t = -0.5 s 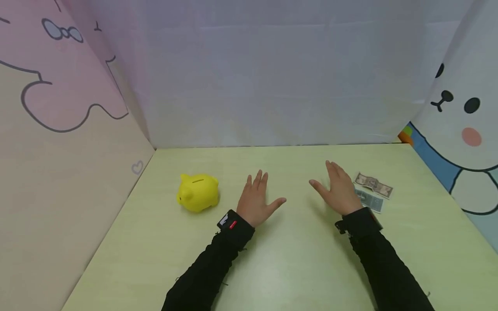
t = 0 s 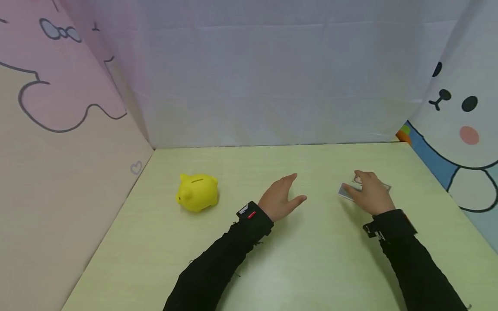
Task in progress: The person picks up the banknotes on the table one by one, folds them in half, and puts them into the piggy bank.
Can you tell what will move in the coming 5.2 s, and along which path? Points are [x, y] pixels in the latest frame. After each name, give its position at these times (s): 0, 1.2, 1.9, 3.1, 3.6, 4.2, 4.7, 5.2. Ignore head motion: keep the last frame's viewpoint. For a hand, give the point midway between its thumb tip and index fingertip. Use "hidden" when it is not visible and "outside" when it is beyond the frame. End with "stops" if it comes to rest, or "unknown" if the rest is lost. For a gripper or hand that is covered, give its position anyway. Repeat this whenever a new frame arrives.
blue-green banknote: [350, 194] [359, 195] [359, 194] [354, 198] [347, 196] [338, 189] [330, 184] [314, 179]
left hand: [300, 185] [338, 192] [339, 195] [338, 196] [332, 194] [321, 193] [314, 184] [297, 181]
right hand: [349, 179] [371, 195] [370, 197] [364, 196] [358, 193] [350, 187] [343, 182] [326, 177]

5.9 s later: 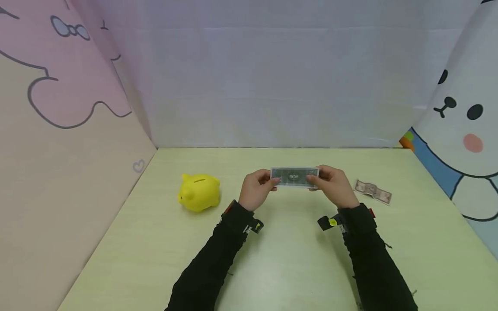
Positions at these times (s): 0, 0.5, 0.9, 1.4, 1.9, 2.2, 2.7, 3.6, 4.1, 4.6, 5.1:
blue-green banknote: [295, 177] [284, 173] [283, 173] [284, 172] [284, 173] [287, 176] [286, 179] [282, 177] stops
left hand: [278, 180] [268, 178] [267, 176] [264, 168] [271, 174] [274, 176] [278, 178] stops
right hand: [307, 179] [300, 176] [300, 176] [300, 176] [297, 176] [296, 178] [292, 179] [291, 173] [293, 171] [288, 177] [287, 180]

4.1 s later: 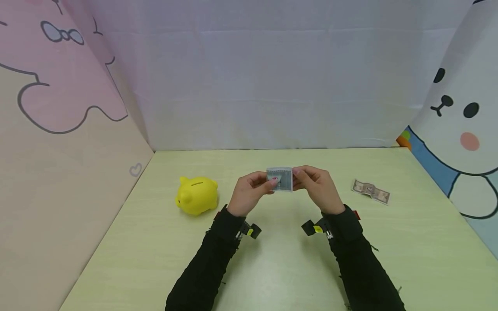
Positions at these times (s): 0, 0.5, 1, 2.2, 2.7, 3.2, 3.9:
right hand: [290, 172] [286, 178] [285, 182] [289, 179] [289, 180] stops

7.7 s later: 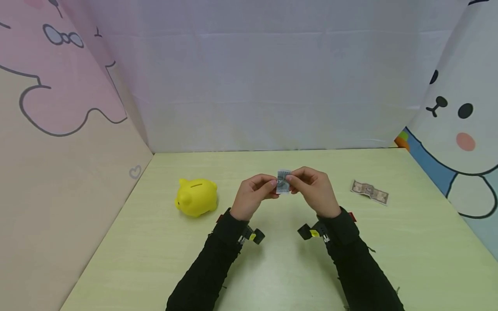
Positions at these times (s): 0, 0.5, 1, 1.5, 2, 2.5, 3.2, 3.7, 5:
left hand: [277, 183] [278, 183] [280, 185] [281, 186] [281, 188] [280, 188] [280, 189] [281, 191] [284, 193]

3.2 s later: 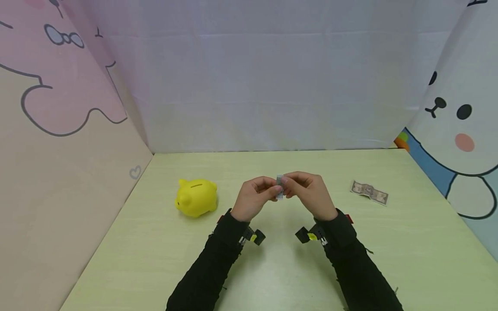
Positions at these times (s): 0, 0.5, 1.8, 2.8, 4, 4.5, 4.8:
left hand: [280, 189] [281, 191] [284, 193] [281, 189] [222, 168] [195, 167] [181, 171]

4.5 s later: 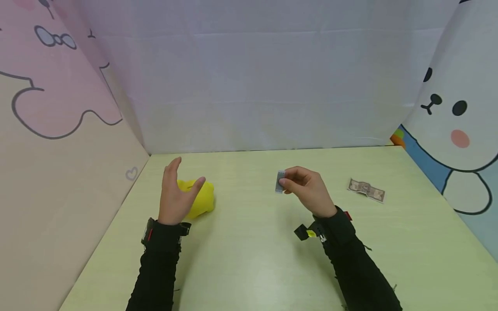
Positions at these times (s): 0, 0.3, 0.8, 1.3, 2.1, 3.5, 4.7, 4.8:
yellow piggy bank: [194, 198] [194, 198] [194, 198] [193, 198] [202, 198] [254, 200] [269, 204] [269, 204]
left hand: [191, 168] [177, 172] [176, 182] [184, 189] [195, 189] [248, 192] [266, 196] [266, 196]
right hand: [280, 180] [280, 181] [279, 181] [279, 181] [280, 180] [280, 180] [272, 187] [272, 187]

